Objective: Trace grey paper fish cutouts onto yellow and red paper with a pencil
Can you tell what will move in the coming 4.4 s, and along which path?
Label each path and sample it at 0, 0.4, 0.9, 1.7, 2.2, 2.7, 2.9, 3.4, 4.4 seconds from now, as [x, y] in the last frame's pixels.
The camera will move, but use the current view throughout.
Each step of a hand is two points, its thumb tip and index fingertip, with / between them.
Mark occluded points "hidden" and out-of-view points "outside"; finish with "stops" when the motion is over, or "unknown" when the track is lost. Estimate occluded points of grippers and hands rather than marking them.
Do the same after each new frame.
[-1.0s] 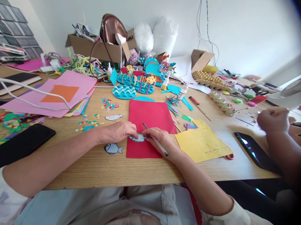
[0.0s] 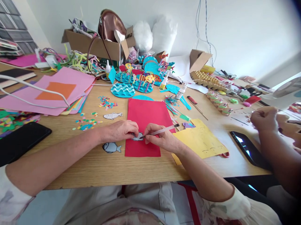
clear pen with black tip: [161, 131] [160, 133] [158, 133] [154, 134] [154, 134] [153, 134] [153, 133] [151, 134] [147, 137]
grey paper fish cutout: [138, 136] [139, 137] [138, 137] [136, 136] [136, 137] [136, 136] [135, 137] [134, 137] [132, 136]
left hand: [135, 136]/[137, 140] [135, 137]/[137, 140] [136, 138]/[137, 139] [136, 138]/[136, 139] [134, 137]/[136, 139] [135, 136]/[134, 140] [134, 134]/[134, 139] [133, 133]/[133, 139] [129, 133]/[133, 135]
right hand: [147, 138]/[146, 138] [147, 139]/[145, 140] [146, 139]/[143, 140] [143, 139]/[140, 141] [142, 140]/[141, 141] [140, 139]/[139, 141] [140, 139]/[138, 141] [138, 139]/[136, 142] [133, 138]/[132, 140]

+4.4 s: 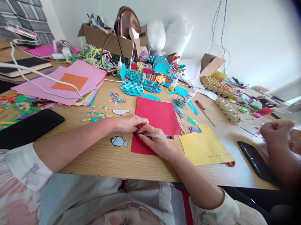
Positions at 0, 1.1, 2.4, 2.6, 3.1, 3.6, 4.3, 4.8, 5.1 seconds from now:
clear pen with black tip: [155, 135] [164, 140] [159, 125] [156, 125] [154, 125] [154, 125] [154, 126] [153, 127] [156, 123]
left hand: [137, 129]/[140, 132] [138, 129]/[144, 133] [142, 148]/[143, 139] stops
right hand: [140, 135]/[140, 136] [152, 131]/[150, 134] [144, 129]/[143, 129] [141, 130]/[141, 130] stops

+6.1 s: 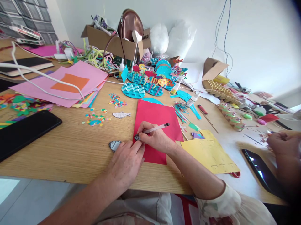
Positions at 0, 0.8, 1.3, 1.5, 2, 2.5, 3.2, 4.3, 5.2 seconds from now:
clear pen with black tip: [154, 129] [156, 128] [157, 129] [157, 129] [158, 129] [160, 130] [161, 129] [164, 132] [165, 135]
right hand: [140, 136]/[140, 136] [144, 135]/[144, 135] [145, 134]/[146, 135] [145, 135]/[146, 135] [147, 134]/[147, 134] [148, 134]/[148, 135] [150, 134]/[149, 135] [153, 135]/[152, 136] [154, 136]/[154, 138]

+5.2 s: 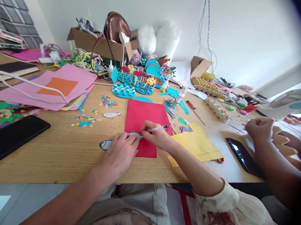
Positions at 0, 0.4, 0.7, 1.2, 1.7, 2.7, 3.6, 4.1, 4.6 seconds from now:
clear pen with black tip: [154, 130] [155, 129] [155, 128] [156, 129] [156, 130] [157, 131] [156, 132] [158, 132] [159, 134]
right hand: [144, 133]/[144, 133] [144, 131]/[144, 132] [144, 132]/[144, 133] [145, 132]/[144, 133] [145, 133]/[145, 134] [146, 133]/[146, 134] [146, 134]/[146, 135] [149, 134]/[149, 135] [149, 135]/[149, 136]

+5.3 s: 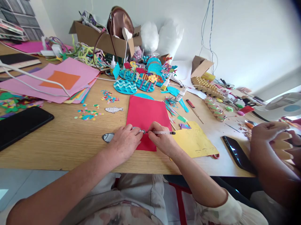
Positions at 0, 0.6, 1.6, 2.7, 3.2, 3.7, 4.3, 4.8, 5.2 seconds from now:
left hand: [140, 139]/[141, 135] [140, 139]/[141, 136] [137, 137]/[140, 135] [136, 137]/[140, 135] [135, 137]/[139, 136] [135, 136]/[140, 135] [135, 134]/[140, 136] [132, 132]/[139, 136] [131, 132]/[139, 134]
right hand: [150, 133]/[150, 134] [150, 134]/[149, 136] [148, 133]/[148, 134] [148, 133]/[147, 134] [148, 135]/[147, 135] [148, 135]/[147, 136] [148, 135]/[147, 136] [145, 135]/[143, 135] [144, 136]/[142, 136]

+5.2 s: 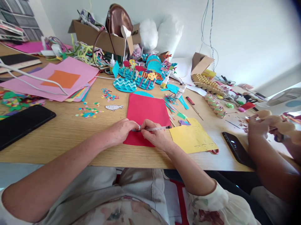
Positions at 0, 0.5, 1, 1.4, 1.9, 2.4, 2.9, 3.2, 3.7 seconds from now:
clear pen with black tip: [156, 129] [156, 129] [171, 132] [165, 146] [164, 146] [164, 146] [164, 146] [164, 145] [179, 144]
grey paper fish cutout: [136, 129] [136, 129] [138, 129] [139, 129] [137, 128] [138, 126] [139, 126] [140, 120] [138, 92]
left hand: [131, 129]/[139, 131] [130, 129]/[139, 131] [131, 128]/[139, 131] [133, 129]/[139, 131] [132, 129]/[136, 126] [131, 126]/[137, 125] [133, 127]/[139, 126] [134, 120]/[137, 123] [132, 87]/[133, 92]
right hand: [143, 132]/[142, 132] [143, 131]/[141, 132] [155, 129]/[155, 131] [155, 133]/[150, 134] [155, 135]/[150, 133] [155, 134]/[150, 132] [155, 135]/[150, 132] [155, 134]/[150, 132] [169, 129]/[166, 127]

